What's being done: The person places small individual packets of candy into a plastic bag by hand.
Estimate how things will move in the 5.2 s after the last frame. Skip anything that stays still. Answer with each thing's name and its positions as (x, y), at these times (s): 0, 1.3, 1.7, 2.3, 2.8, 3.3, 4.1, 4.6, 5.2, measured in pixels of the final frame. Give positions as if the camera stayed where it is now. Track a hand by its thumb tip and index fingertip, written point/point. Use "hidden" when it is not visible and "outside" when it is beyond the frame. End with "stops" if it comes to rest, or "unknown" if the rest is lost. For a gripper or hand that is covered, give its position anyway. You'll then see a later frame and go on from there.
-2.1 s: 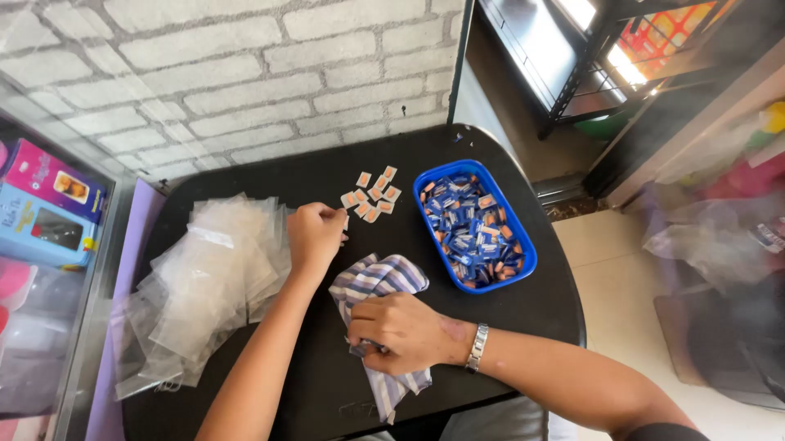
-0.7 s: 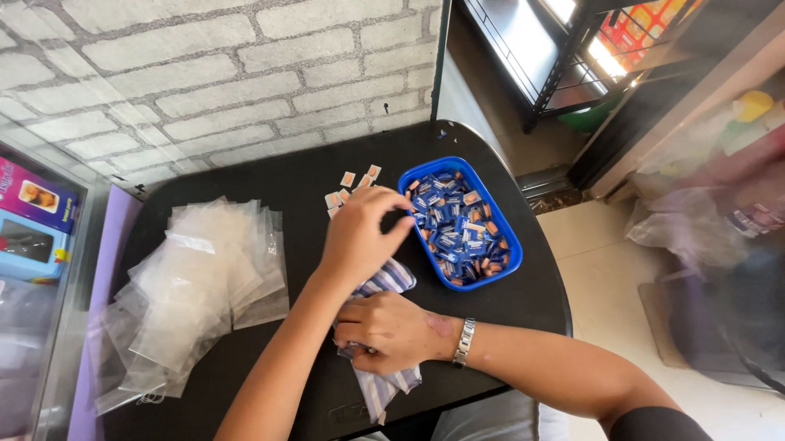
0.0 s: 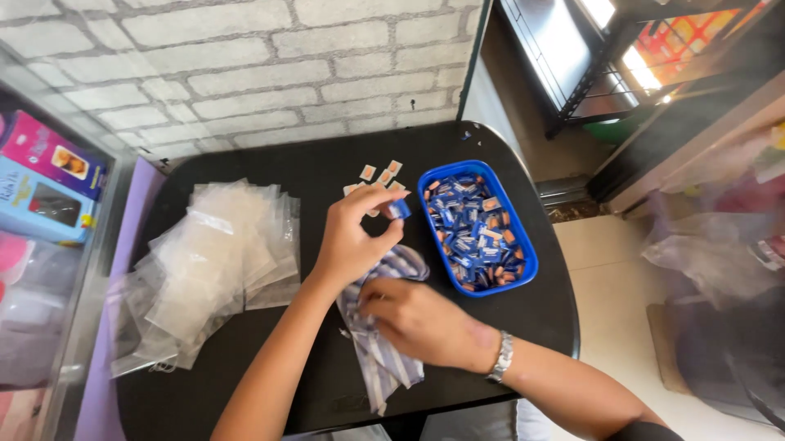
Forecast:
purple and white striped cloth: (386, 325) (375, 310) (377, 310) (375, 312) (368, 313) (363, 314) (374, 318) stops
small blue and orange candy packet: (397, 209) (347, 231) hidden hidden hidden hidden hidden hidden hidden
left hand: (399, 221)/(405, 193) (357, 249)/(353, 234) (349, 255)/(352, 246) (350, 248)/(349, 240) (340, 249)/(342, 234) (332, 245)/(330, 227) (362, 259)/(348, 247) (362, 253)/(352, 241) (363, 251)/(347, 238)
right hand: (383, 325)/(365, 317) (372, 236)/(372, 222) (368, 245)/(367, 237) (364, 244)/(363, 232) (365, 244)/(358, 227) (363, 240)/(352, 226) (378, 244)/(378, 232) (376, 247)/(383, 232) (386, 240)/(381, 226)

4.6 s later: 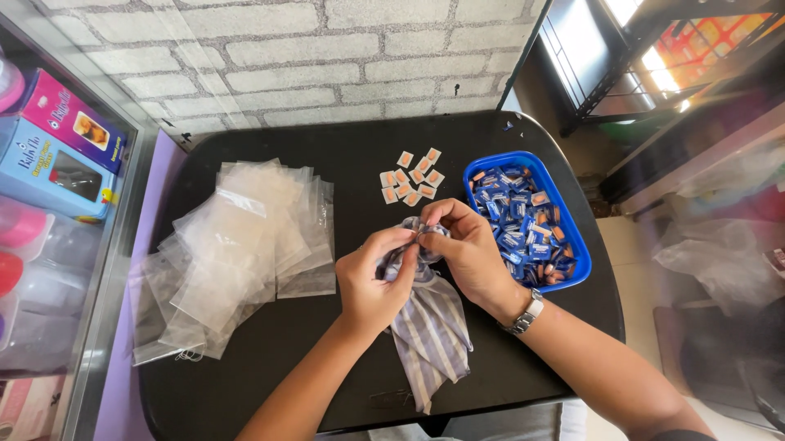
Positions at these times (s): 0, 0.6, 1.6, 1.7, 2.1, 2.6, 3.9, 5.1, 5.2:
small blue and orange candy packet: hidden hidden hidden hidden (394, 225) (372, 174) (388, 158) stops
small blue and orange candy packet: hidden hidden hidden hidden hidden hidden (479, 181) (403, 223) (401, 223)
left hand: (414, 245)/(406, 232) (411, 244)/(395, 229) (399, 238)/(384, 225) (398, 236)/(384, 226) (389, 228)/(375, 228) (364, 171)/(349, 164) (503, 183)/(503, 178) (408, 238)/(396, 219) (405, 237)/(395, 218)
right hand: (424, 239)/(433, 224) (432, 232)/(429, 218) (409, 251)/(401, 232) (410, 250)/(403, 228) (399, 255)/(404, 232) (381, 324)/(378, 313) (398, 323)/(388, 309) (414, 229)/(415, 211) (415, 226)/(415, 204)

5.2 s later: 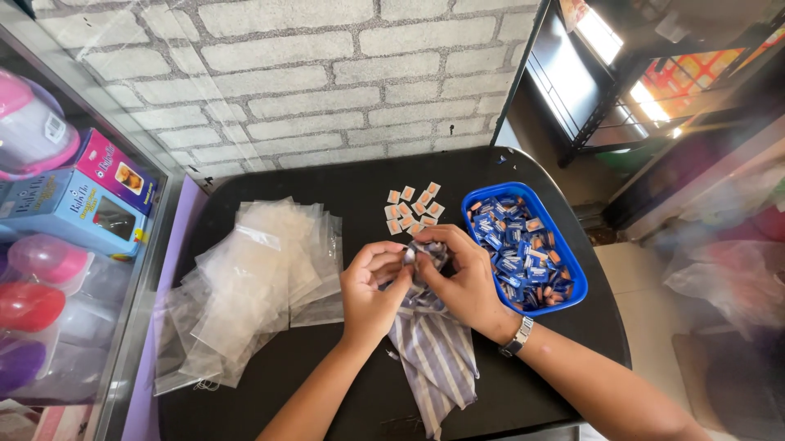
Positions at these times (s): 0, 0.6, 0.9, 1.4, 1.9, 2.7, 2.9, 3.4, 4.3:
left hand: (412, 267)/(402, 250) (423, 272)/(416, 260) (407, 259)/(396, 251) (410, 262)/(401, 243) (402, 258)/(391, 240) (406, 266)/(396, 239) (401, 261)/(391, 237) (403, 257)/(397, 244) (414, 264)/(405, 247)
right hand: (421, 257)/(421, 237) (432, 256)/(430, 246) (424, 261)/(414, 245) (424, 264)/(414, 237) (420, 261)/(415, 249) (420, 257)/(411, 245) (419, 258)/(414, 250) (418, 255)/(417, 258) (424, 255)/(418, 252)

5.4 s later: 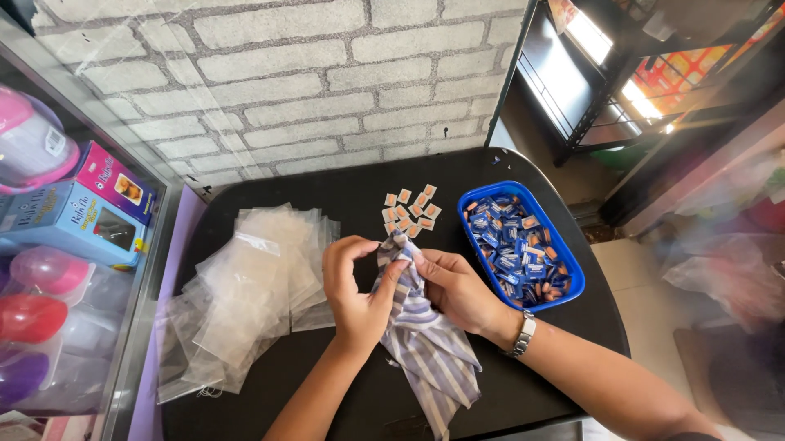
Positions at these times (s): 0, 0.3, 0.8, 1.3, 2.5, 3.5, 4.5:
purple and white striped cloth: (426, 333) (426, 333) (428, 331) (425, 330) (421, 336) (419, 352) (421, 353)
left hand: (401, 260)/(378, 248) (409, 270)/(401, 260) (415, 270)/(399, 253) (413, 268)/(406, 248) (385, 261)/(395, 267) (356, 201)/(359, 198) (361, 209)/(359, 209)
right hand: (421, 256)/(398, 260) (418, 259)/(410, 258) (420, 261)/(404, 253) (418, 260)/(402, 258) (403, 269)/(420, 267) (404, 385)/(391, 364) (404, 385)/(389, 369)

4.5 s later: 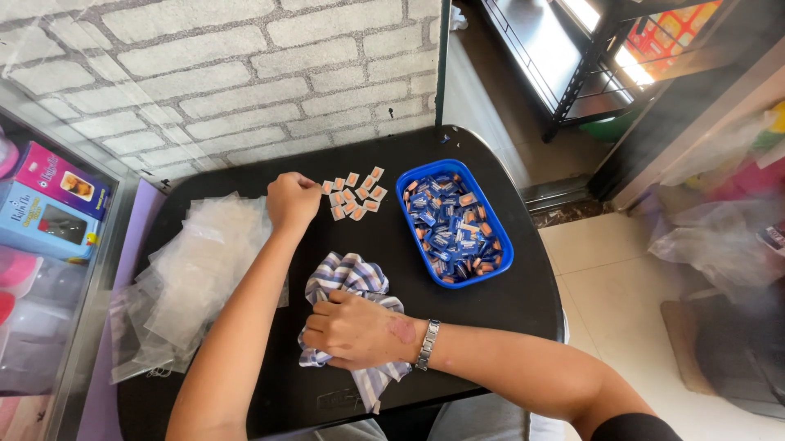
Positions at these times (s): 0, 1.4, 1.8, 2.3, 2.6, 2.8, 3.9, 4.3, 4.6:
purple and white striped cloth: (353, 326) (368, 330) (358, 300) (343, 309) (345, 312) (347, 312) (350, 314) (346, 321) (344, 322)
small blue and orange candy packet: hidden (374, 187) (321, 222) hidden hidden hidden hidden hidden hidden
left hand: (313, 188)/(312, 188) (368, 186)/(361, 172) (309, 223)/(289, 206) (328, 241)/(315, 228) (328, 247)/(322, 226) (330, 245)/(328, 233) (332, 254)/(325, 242) (331, 262)/(330, 244) (327, 261)/(325, 242)
right hand: (335, 357)/(318, 341) (324, 329)/(323, 306) (374, 212)/(355, 214) (356, 230)/(331, 233) (342, 244)/(329, 240) (341, 247)/(334, 245) (345, 248)/(341, 242) (336, 258)/(337, 251) (333, 260)/(338, 251)

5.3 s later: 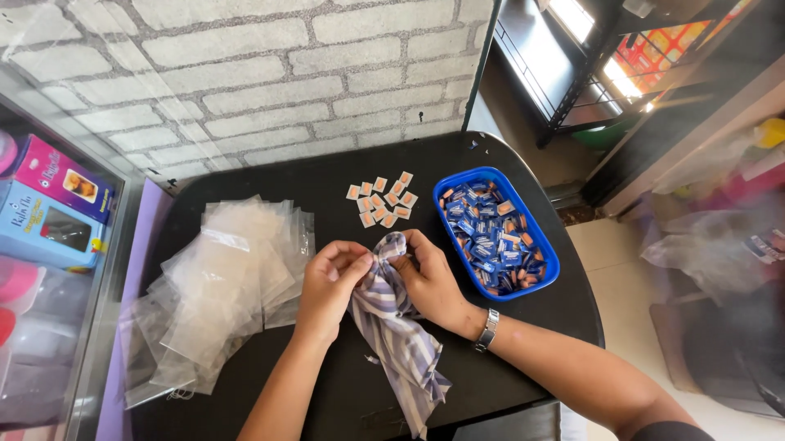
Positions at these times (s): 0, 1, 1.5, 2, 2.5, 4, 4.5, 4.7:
left hand: (367, 259)/(366, 254) (374, 264)/(371, 247) (371, 265)/(363, 241) (366, 266)/(359, 238) (370, 266)/(360, 247) (364, 266)/(354, 254) (371, 267)/(359, 261) (375, 270)/(364, 265)
right hand: (390, 256)/(390, 251) (384, 259)/(384, 247) (384, 266)/(381, 248) (384, 269)/(379, 253) (375, 272)/(378, 264) (382, 269)/(385, 250) (380, 262)/(382, 257) (383, 258)/(383, 256)

